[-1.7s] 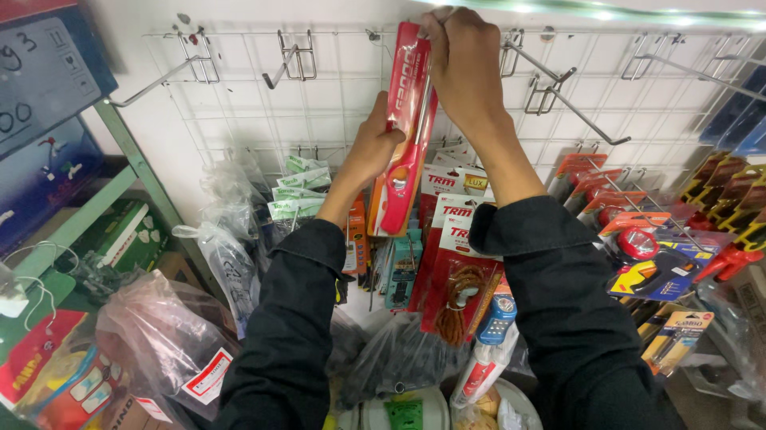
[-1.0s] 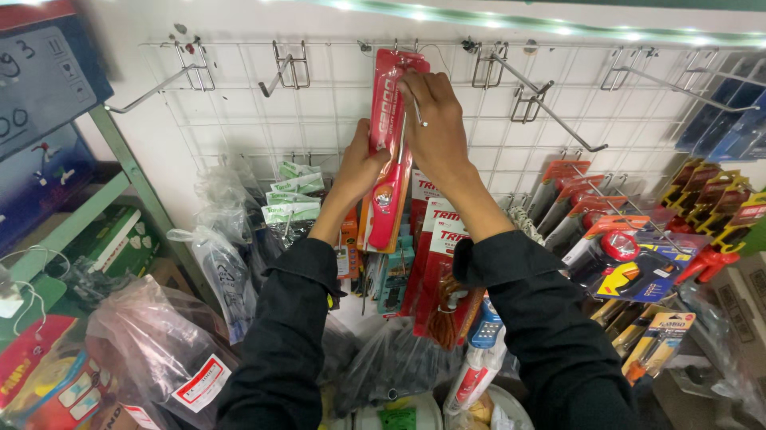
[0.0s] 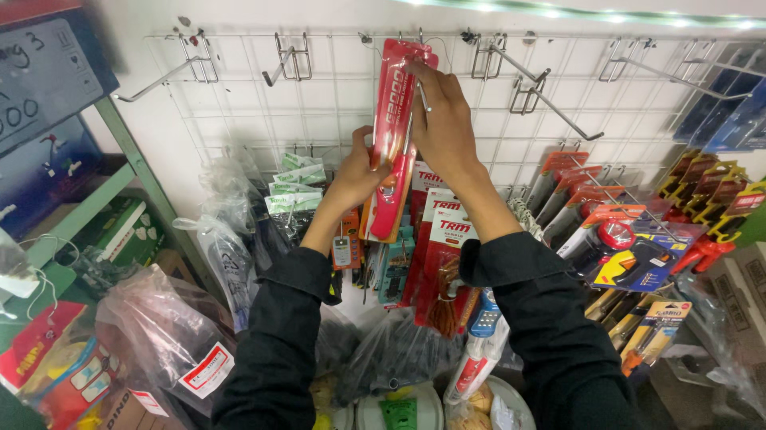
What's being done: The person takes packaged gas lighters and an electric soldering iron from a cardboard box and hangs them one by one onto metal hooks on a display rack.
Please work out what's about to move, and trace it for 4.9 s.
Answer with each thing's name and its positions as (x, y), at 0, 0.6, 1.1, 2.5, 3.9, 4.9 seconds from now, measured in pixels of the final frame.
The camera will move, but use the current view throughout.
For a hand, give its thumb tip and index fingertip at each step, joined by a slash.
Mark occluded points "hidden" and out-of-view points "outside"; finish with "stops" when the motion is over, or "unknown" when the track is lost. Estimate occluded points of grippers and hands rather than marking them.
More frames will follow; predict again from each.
left hand: (388, 164)/(371, 131) (401, 191)/(377, 141) (395, 188)/(370, 131) (376, 204)/(368, 149) (398, 270)/(394, 245) outside
right hand: (419, 95)/(411, 63) (420, 105)/(411, 65) (420, 107)/(412, 65) (416, 109)/(412, 67) (424, 247)/(429, 211) outside

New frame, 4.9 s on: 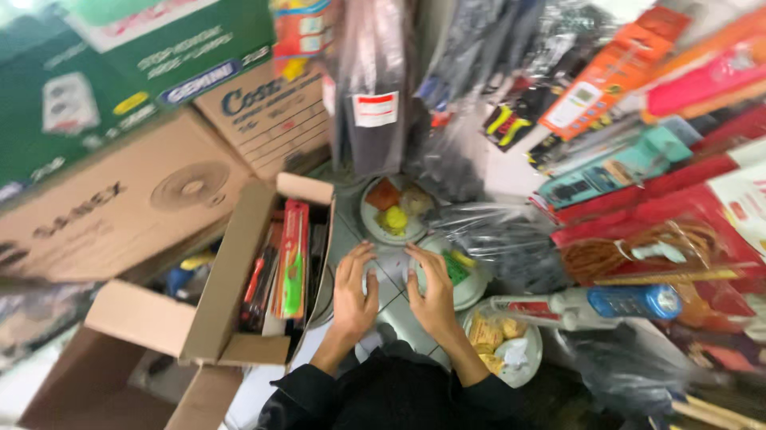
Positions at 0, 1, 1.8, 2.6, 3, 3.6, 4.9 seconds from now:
green gas lighter in red blister pack: (293, 259) (270, 253) (293, 246) (264, 251) (289, 264) (280, 264) (293, 296)
blue gas lighter in red blister pack: hidden hidden (288, 263) (281, 282) (289, 267) (257, 258) (316, 267)
left hand: (370, 273)/(374, 254) (222, 297)/(222, 283) (230, 297)/(234, 287) (274, 274)/(265, 258) (282, 286)/(271, 274) (245, 282)/(254, 259) (307, 283)/(326, 272)
right hand: (412, 272)/(409, 251) (289, 288)/(292, 271) (300, 287)/(312, 274) (273, 305)/(285, 284) (297, 299)/(311, 280) (285, 299)/(306, 273) (295, 342)/(315, 306)

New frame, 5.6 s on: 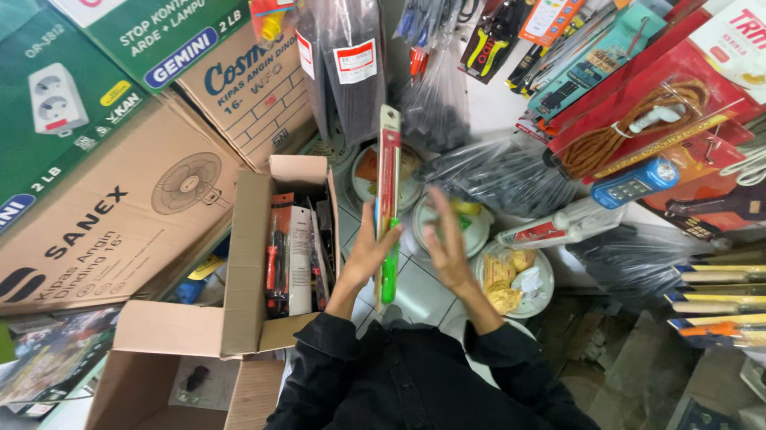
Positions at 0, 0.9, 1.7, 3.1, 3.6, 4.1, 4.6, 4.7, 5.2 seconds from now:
green gas lighter in red blister pack: (389, 215) (446, 202) (463, 182) (529, 146) (654, 17) outside outside outside outside
blue gas lighter in red blister pack: (383, 201) (387, 175) (428, 150) (488, 70) outside outside outside outside outside
left hand: (402, 225)/(384, 193) (395, 209)/(400, 167) (418, 192)/(399, 138) (515, 129)/(521, 111) outside outside outside outside outside
right hand: (428, 228)/(437, 191) (451, 196)/(441, 185) (472, 182)/(472, 164) (580, 110)/(605, 81) outside outside outside outside outside

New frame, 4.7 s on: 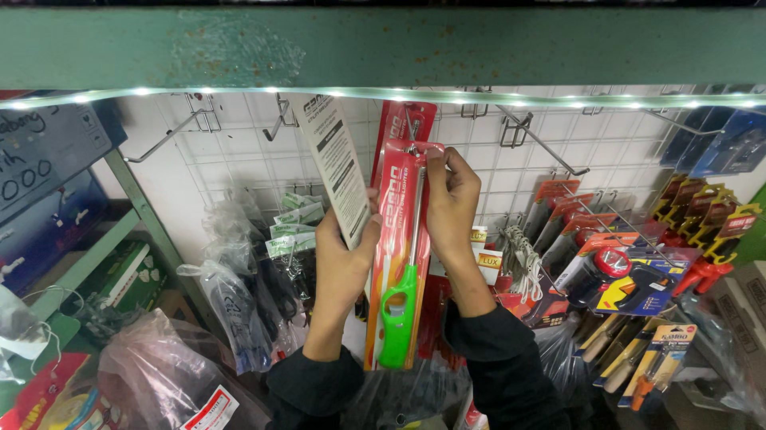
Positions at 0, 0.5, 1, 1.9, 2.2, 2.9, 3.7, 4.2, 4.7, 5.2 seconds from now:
green gas lighter in red blister pack: (401, 253) (395, 209) (398, 193) (395, 179) stops
blue gas lighter in red blister pack: (336, 182) (355, 205) (367, 224) (368, 224) (372, 222) (376, 217) (353, 248) (349, 267) (342, 268) (347, 276)
left hand: (378, 216)/(375, 195) (379, 232)/(374, 205) (380, 247)/(381, 224) (378, 239)/(375, 216) (382, 241)/(379, 219) (384, 243)/(371, 217) (372, 275)/(357, 249) (367, 290)/(355, 262) (361, 285)/(353, 270) (365, 296)/(359, 277)
right hand: (434, 150)/(416, 162) (428, 125)/(423, 148) (419, 153)/(425, 147) (409, 171)/(409, 174) (413, 170)/(410, 173) (411, 165)/(408, 167) (409, 187)/(423, 172) (377, 248)/(360, 226) (382, 242)/(372, 217) (382, 247)/(366, 219)

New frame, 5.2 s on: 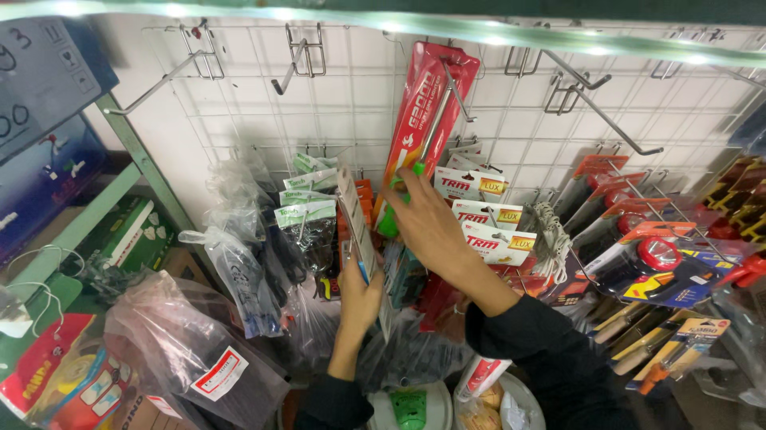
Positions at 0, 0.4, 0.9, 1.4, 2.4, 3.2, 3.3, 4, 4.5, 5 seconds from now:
green gas lighter in red blister pack: (419, 141) (411, 200) stops
blue gas lighter in red blister pack: (360, 245) (368, 309) (369, 320) (402, 349) (378, 405) (370, 403) (372, 401) (402, 391) (415, 341) (439, 269)
left hand: (378, 268)/(373, 247) (378, 347)/(394, 312) (387, 369)/(358, 319) (406, 404)/(392, 376) (351, 362)/(352, 364) (373, 353)/(380, 358) (372, 348)/(378, 353) (382, 349)/(387, 355) (402, 297)/(408, 302) (428, 208)/(434, 130)
right hand: (401, 219)/(385, 186) (381, 283)/(385, 246) (379, 383)/(384, 336) (415, 355)/(402, 347) (387, 381)/(378, 388) (419, 375)/(408, 380) (418, 375)/(406, 379) (407, 389)/(401, 358) (447, 271)/(431, 272) (486, 168)/(468, 187)

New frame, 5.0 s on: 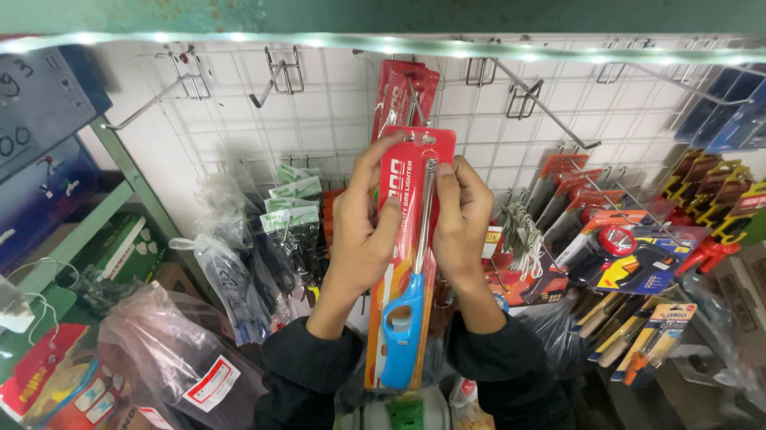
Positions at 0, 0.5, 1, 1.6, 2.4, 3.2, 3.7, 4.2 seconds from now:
blue gas lighter in red blister pack: (407, 257) (401, 251) (393, 211) (395, 169) (395, 150) (395, 151) (396, 148) (394, 158)
left hand: (392, 201)/(392, 131) (395, 178)/(402, 110) (384, 165)/(394, 114) (383, 159)/(389, 107) (402, 190)/(385, 124) (408, 200)/(364, 149) (409, 217)/(361, 172) (398, 247)/(364, 217)
right hand: (444, 165)/(430, 183) (447, 155)/(426, 161) (433, 138)/(425, 154) (423, 133)/(422, 133) (409, 151)/(422, 133) (393, 155)/(425, 126) (393, 160)/(419, 135) (395, 167)/(432, 123)

